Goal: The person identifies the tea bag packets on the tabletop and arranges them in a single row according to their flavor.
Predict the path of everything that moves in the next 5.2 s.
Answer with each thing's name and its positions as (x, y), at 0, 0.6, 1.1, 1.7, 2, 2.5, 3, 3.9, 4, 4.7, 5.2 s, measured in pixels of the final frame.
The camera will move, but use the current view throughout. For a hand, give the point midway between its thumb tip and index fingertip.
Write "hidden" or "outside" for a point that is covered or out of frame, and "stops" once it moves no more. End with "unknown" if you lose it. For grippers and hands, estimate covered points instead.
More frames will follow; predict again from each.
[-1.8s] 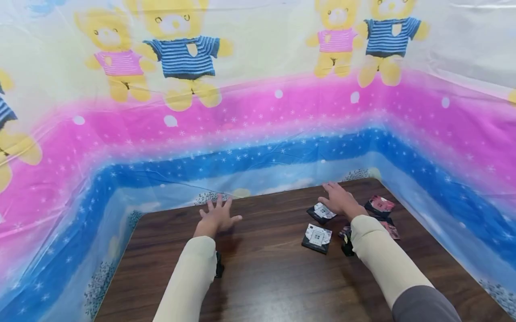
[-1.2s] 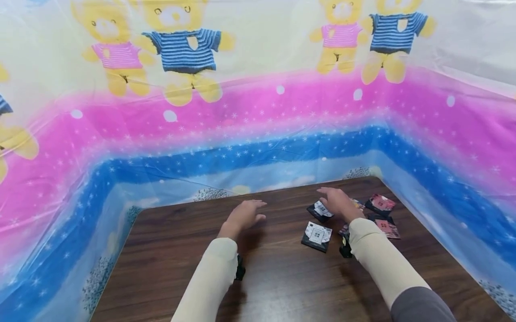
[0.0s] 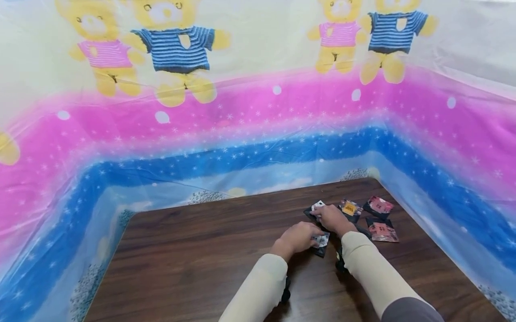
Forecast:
white and black tea packet: (318, 241) (317, 241) (308, 240) (291, 237) (281, 236) (267, 234) (251, 232) (219, 232) (215, 232) (192, 234) (188, 234)
left hand: (313, 235) (315, 240) (306, 239) (291, 235) (282, 233) (268, 230) (254, 227) (223, 227) (219, 228) (197, 229) (192, 230)

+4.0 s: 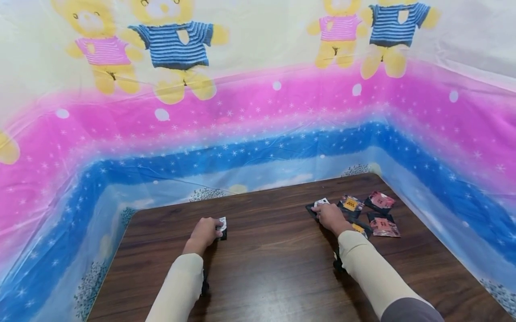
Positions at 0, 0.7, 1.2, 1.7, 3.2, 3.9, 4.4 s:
white and black tea packet: (216, 229) (194, 231) stops
white and black tea packet: (320, 209) (320, 209) (319, 211) (314, 211) (280, 217) (254, 222) (236, 228)
left hand: (220, 225) (198, 227) stops
right hand: (307, 208) (307, 208) (305, 208) (300, 210) (265, 214) (240, 220) (222, 227)

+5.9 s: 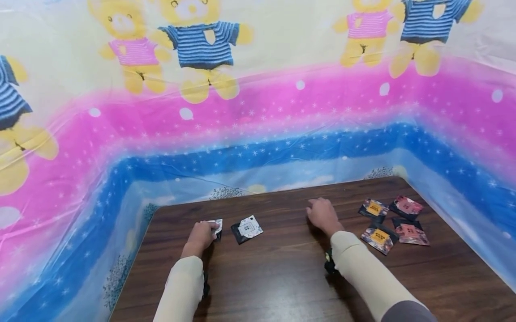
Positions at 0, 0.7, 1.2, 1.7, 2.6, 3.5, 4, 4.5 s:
yellow-label tea packet: (373, 209) (373, 209) (373, 209) (372, 209) (367, 210) (337, 211) (324, 213) (308, 215)
right hand: (301, 202) (354, 206) (355, 205) (355, 206) (348, 207) (321, 207) (308, 209) (293, 212)

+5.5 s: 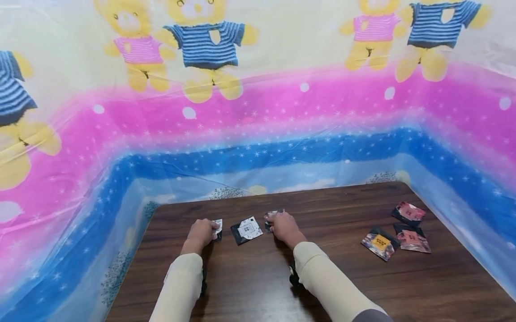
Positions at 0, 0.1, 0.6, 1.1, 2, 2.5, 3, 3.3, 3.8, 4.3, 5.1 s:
yellow-label tea packet: (381, 243) (381, 243) (381, 243) (381, 243) (377, 237) (363, 230) (348, 227) (341, 225) (328, 223) (319, 220) (301, 220)
right hand: (262, 220) (262, 218) (302, 210) (355, 226) (354, 232) (340, 229) (327, 228) (320, 225) (309, 222) (301, 220) (286, 221)

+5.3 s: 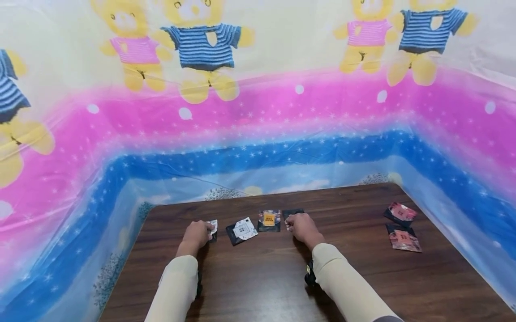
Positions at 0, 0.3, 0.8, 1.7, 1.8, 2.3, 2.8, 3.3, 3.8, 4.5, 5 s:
red and black tea packet: (404, 238) (404, 238) (404, 238) (404, 238) (404, 238) (403, 237) (398, 234) (388, 230) (377, 226) (359, 223) (349, 220)
right hand: (281, 221) (282, 222) (298, 210) (372, 218) (377, 223) (381, 235) (377, 236) (367, 232) (357, 228) (341, 223) (332, 220)

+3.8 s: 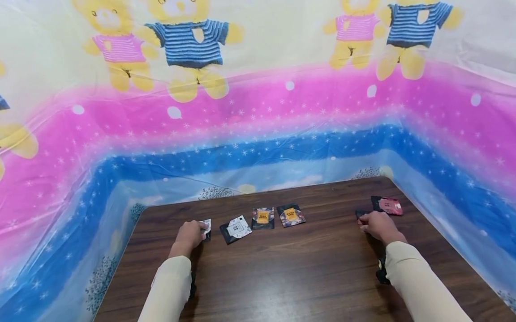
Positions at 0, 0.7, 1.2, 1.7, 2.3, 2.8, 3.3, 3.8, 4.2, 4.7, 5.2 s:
red and black tea packet: (369, 220) (352, 217) (342, 215) (331, 214) (320, 212) (314, 211) stops
right hand: (351, 223) (334, 218) (325, 216) (315, 215) (305, 212) (301, 213) (318, 198) (361, 198) (365, 204) stops

